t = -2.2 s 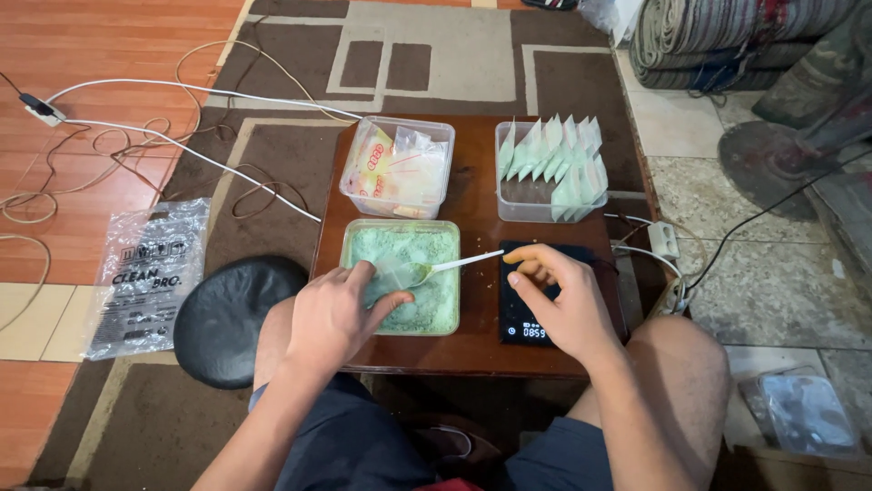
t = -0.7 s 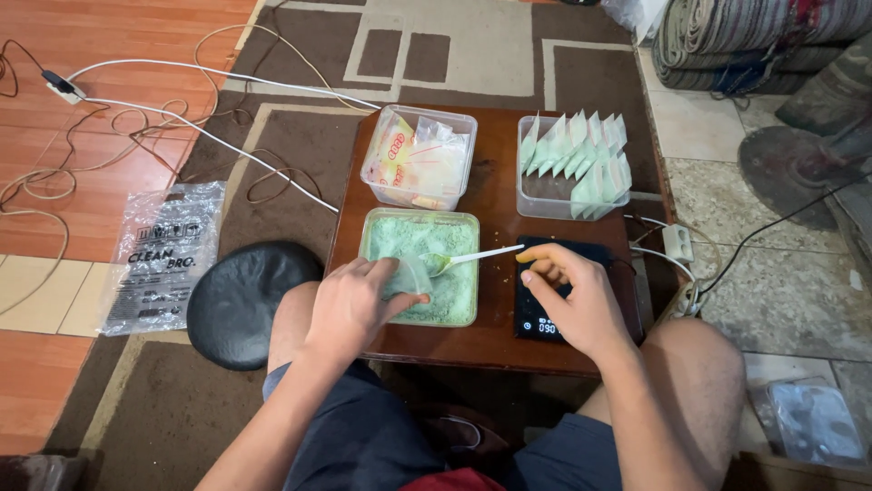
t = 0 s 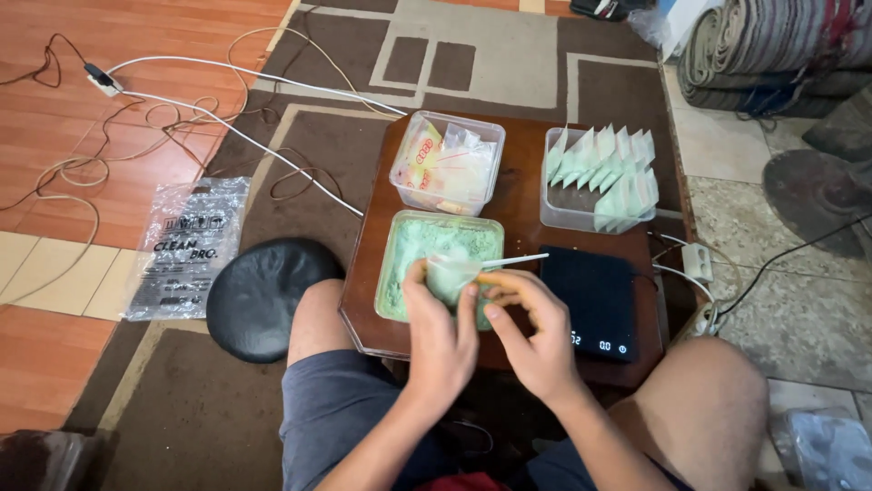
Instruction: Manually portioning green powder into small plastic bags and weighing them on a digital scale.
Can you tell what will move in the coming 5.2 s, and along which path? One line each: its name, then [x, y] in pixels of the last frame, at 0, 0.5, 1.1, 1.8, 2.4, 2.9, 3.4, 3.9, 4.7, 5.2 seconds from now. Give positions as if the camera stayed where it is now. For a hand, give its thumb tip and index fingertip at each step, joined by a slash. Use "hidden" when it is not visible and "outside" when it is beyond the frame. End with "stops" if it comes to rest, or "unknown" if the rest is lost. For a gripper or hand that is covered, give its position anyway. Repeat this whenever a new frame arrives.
small plastic bag of green powder: [450, 278] [486, 310] [507, 300] [584, 261] [590, 242] [616, 195] hidden hidden hidden hidden
left hand: [470, 290]/[428, 262] [507, 327]/[485, 306] [504, 302]/[503, 308] [580, 237]/[564, 261] [590, 225]/[572, 238] [611, 179]/[598, 178] [647, 165]/[601, 189] [661, 168]/[611, 207] [388, 234]/[382, 219] [372, 265]/[360, 248]
right hand: [487, 303]/[483, 276] [515, 292]/[506, 290] [518, 291]/[514, 291] [550, 291]/[554, 271] [582, 263]/[588, 247] [653, 239]/[642, 259] [654, 242]/[650, 241] [637, 237]/[666, 209] [463, 189]/[464, 178] [441, 162]/[452, 160]

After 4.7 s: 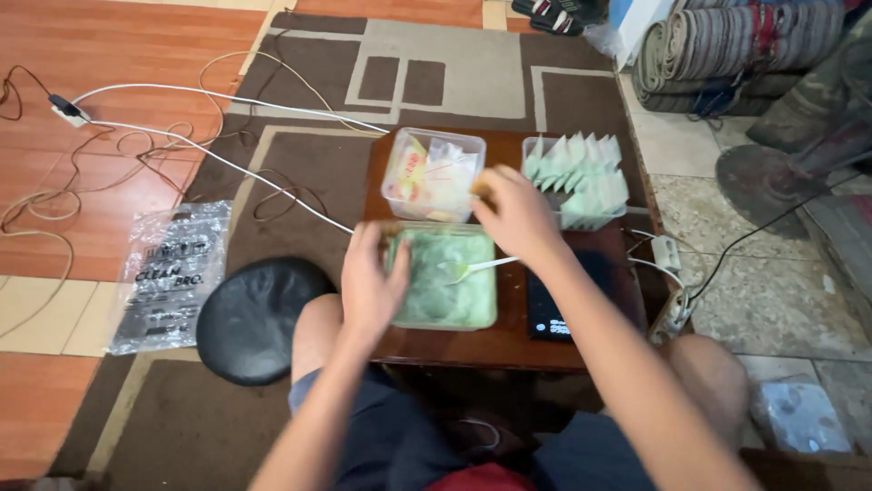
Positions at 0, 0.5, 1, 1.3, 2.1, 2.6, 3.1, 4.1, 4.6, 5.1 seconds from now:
small clear plastic bag: hidden hidden [437, 210] [485, 266] [461, 254] [452, 245] [465, 256] [481, 253] stops
left hand: [406, 246]/[401, 233] [391, 275]/[380, 259] [423, 232]/[410, 204] [470, 261]/[475, 258] [472, 272]/[457, 278] [467, 274]/[465, 278] [475, 274]/[467, 280] [477, 254]/[461, 222] [461, 236]/[471, 252] [453, 236]/[456, 257]
right hand: [472, 204]/[473, 194] [445, 179]/[454, 177] [446, 214]/[445, 214] [488, 250]/[485, 247] [468, 257]/[475, 243] [471, 267]/[475, 247] [480, 265]/[478, 248] [508, 260]/[505, 247] [517, 258]/[515, 248] [516, 259]/[514, 247]

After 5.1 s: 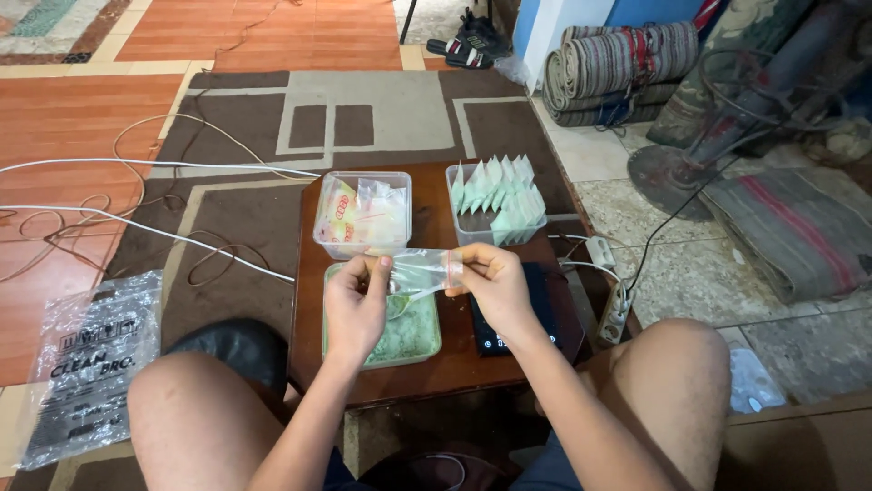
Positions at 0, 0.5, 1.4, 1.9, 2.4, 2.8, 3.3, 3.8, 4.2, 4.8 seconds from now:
white plastic spoon: [420, 295] [420, 295] [420, 295] [420, 295] [420, 295] [420, 295] [420, 295] [410, 294] [398, 289] [404, 303]
small clear plastic bag: [420, 270] [420, 271] [417, 292] [410, 288] [397, 276] [392, 286] [393, 287] [350, 265] [340, 267] [329, 277]
left hand: [383, 259]/[391, 279] [383, 262]/[389, 276] [431, 315]/[418, 256] [425, 306]/[411, 263] [394, 281]/[373, 252] [396, 295]/[377, 252] [408, 303]/[391, 269] [366, 272]/[340, 250] [361, 273]/[334, 254] [352, 275]/[324, 260]
right hand: [449, 268]/[444, 258] [450, 268]/[445, 257] [432, 284]/[426, 266] [431, 273]/[433, 260] [427, 278]/[428, 280] [418, 287]/[420, 282] [423, 277]/[423, 277] [421, 286]/[423, 280] [395, 293]/[389, 286] [401, 304]/[398, 295]

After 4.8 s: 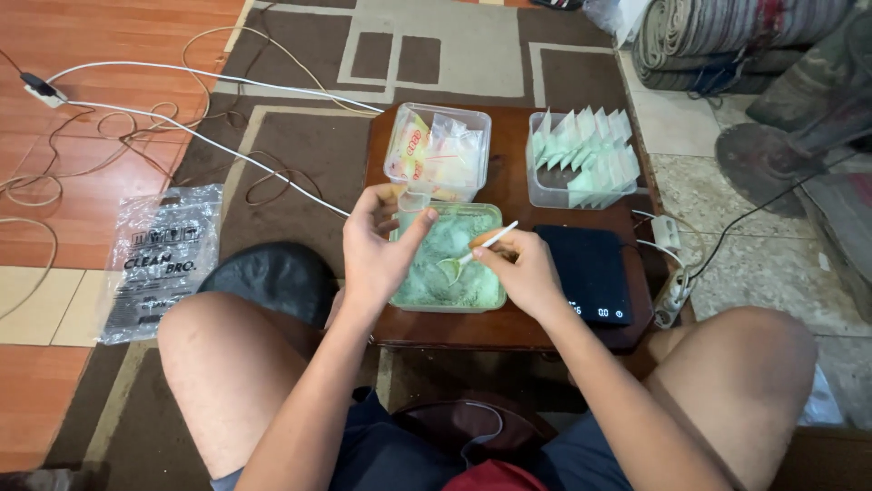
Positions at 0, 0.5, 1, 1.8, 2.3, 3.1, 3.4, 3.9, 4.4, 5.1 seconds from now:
white plastic spoon: [476, 252] [505, 232] [519, 214] [493, 246] [495, 243] [499, 221] [486, 241] [489, 251] [501, 234] [523, 211]
small clear plastic bag: [411, 213] [422, 217] [447, 243] [432, 225] [435, 226] [435, 243] [429, 220] [427, 220] [427, 220] [437, 229]
left hand: [436, 214]/[408, 194] [442, 221]/[423, 206] [466, 261]/[446, 225] [451, 232]/[428, 215] [453, 235]/[431, 220] [462, 258]/[443, 222] [451, 236]/[429, 214] [447, 234]/[425, 210] [445, 235]/[422, 211] [454, 248]/[433, 223]
right hand: [474, 253]/[471, 243] [517, 219]/[507, 213] [533, 204]/[520, 198] [498, 240]/[490, 236] [499, 233]/[492, 230] [507, 214]/[497, 211] [499, 228]/[486, 226] [500, 240]/[489, 238] [509, 227]/[499, 224] [544, 199]/[532, 194]

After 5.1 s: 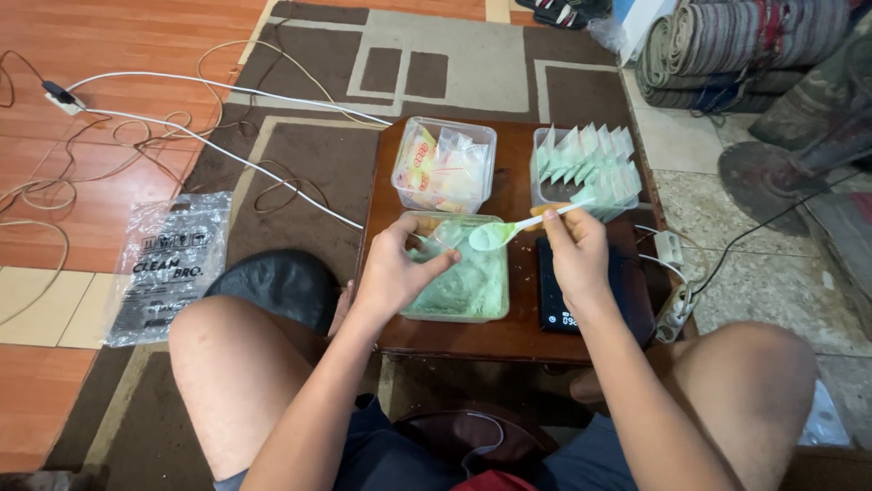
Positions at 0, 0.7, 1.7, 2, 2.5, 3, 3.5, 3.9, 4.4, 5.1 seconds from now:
white plastic spoon: [526, 224] [508, 241] [526, 221] [498, 237] [492, 250] [501, 243] [517, 222] [526, 219] [506, 237] [479, 262]
small clear plastic bag: [441, 240] [439, 235] [441, 245] [443, 260] [436, 235] [431, 232] [439, 255] [436, 244] [430, 236] [430, 237]
left hand: [458, 258]/[438, 234] [454, 251]/[435, 229] [457, 264]/[439, 235] [465, 275]/[451, 240] [455, 252]/[437, 227] [448, 247]/[430, 229] [455, 276]/[442, 238] [451, 260]/[433, 230] [446, 252]/[427, 227] [446, 253]/[428, 228]
right hand: [546, 212]/[535, 207] [519, 232]/[509, 229] [545, 211]/[536, 204] [514, 227]/[505, 222] [504, 244]/[496, 239] [515, 232]/[505, 228] [535, 215]/[522, 211] [535, 218]/[525, 216] [475, 276]/[470, 276] [474, 266]/[482, 278]

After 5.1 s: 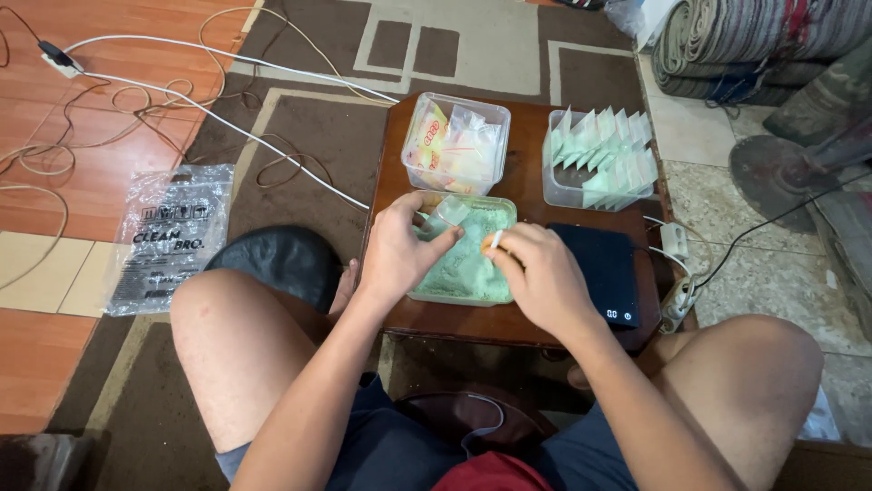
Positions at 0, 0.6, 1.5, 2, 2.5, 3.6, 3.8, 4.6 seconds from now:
white plastic spoon: [493, 244] [492, 254] [507, 241] [493, 260] [496, 253] [507, 241] [520, 226] [530, 219]
small clear plastic bag: [444, 217] [444, 216] [442, 208] [444, 208] [440, 206] [440, 208] [443, 209] [457, 237]
left hand: [461, 234]/[442, 208] [461, 233]/[442, 207] [464, 222]/[442, 203] [463, 222]/[444, 205] [457, 222]/[439, 204] [456, 223]/[438, 206] [459, 226]/[440, 206] [475, 253]/[459, 217]
right hand: [489, 249]/[496, 261] [494, 253]/[493, 257] [524, 232]/[510, 225] [500, 254]/[490, 251] [507, 242]/[497, 238] [518, 227]/[511, 224] [536, 211]/[526, 214] [540, 214]/[528, 210]

